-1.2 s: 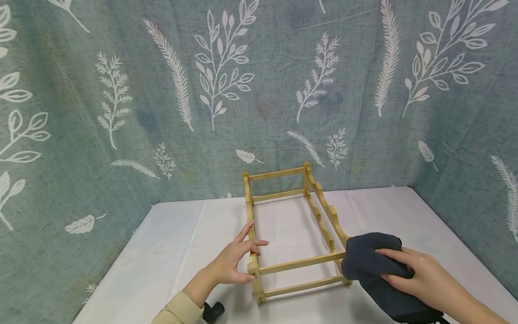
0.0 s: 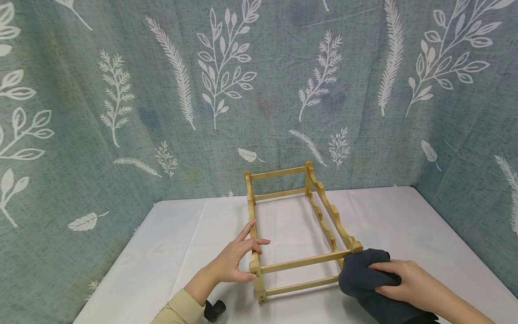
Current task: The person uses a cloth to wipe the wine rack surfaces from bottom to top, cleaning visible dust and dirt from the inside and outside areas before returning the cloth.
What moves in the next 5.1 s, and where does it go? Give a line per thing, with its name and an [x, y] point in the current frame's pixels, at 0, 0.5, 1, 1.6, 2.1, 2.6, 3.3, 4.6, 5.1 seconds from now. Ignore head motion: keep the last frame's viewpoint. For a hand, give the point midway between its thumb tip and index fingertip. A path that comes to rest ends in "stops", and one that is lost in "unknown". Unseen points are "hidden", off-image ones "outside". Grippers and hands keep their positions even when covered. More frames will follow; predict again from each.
dark gray cloth: [372, 284] [362, 296] [290, 291] [316, 277] [356, 274] [364, 280] [359, 273] hidden [268, 298]
right hand: [360, 279] [352, 295] [281, 296] [306, 275] [347, 273] [355, 281] [350, 275] unknown

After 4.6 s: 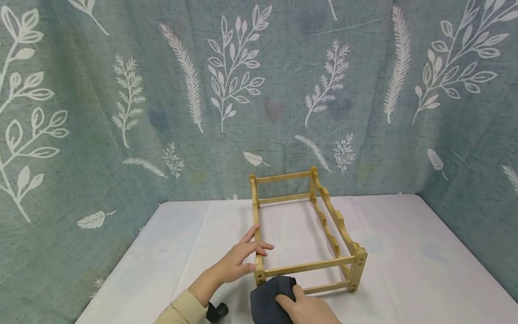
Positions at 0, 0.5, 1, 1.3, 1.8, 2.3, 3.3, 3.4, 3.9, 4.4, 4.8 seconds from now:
wooden wine rack: [301, 234] [301, 234] [301, 234] [301, 234] [301, 238] [311, 248] [320, 255] stops
dark gray cloth: hidden [272, 301] [287, 295] [298, 290] [324, 202] [307, 210] [308, 216] [324, 217] [301, 217] [326, 219] [305, 221]
left hand: [249, 259] [249, 258] [250, 259] [250, 259] [248, 266] [253, 275] [265, 282] stops

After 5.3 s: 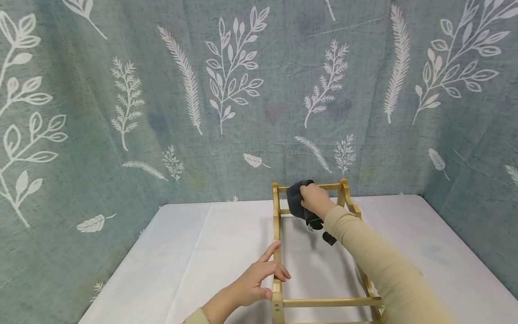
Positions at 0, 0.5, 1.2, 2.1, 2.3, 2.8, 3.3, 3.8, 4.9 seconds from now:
wooden wine rack: [323, 257] [324, 259] [324, 257] [324, 258] [324, 258] [325, 258] [324, 259] [322, 259] [310, 245]
dark gray cloth: [303, 202] [314, 215] [330, 208] [377, 183] [396, 202] [417, 249] [419, 253] stops
left hand: [265, 285] [265, 284] [265, 285] [266, 285] [265, 285] [266, 285] [271, 296] [268, 297] [229, 210]
right hand: [293, 199] [301, 206] [317, 197] [367, 172] [387, 190] [407, 238] [384, 214] [343, 213] [342, 248]

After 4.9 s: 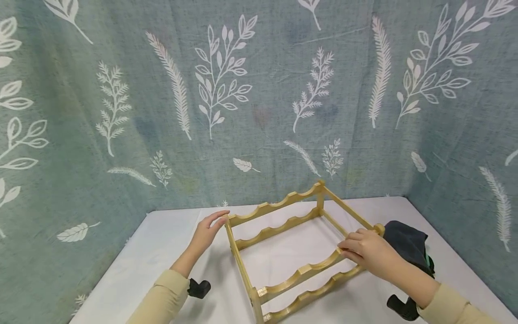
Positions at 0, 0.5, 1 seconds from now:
left hand: [219, 215] [245, 279] unknown
right hand: [330, 249] [365, 226] unknown

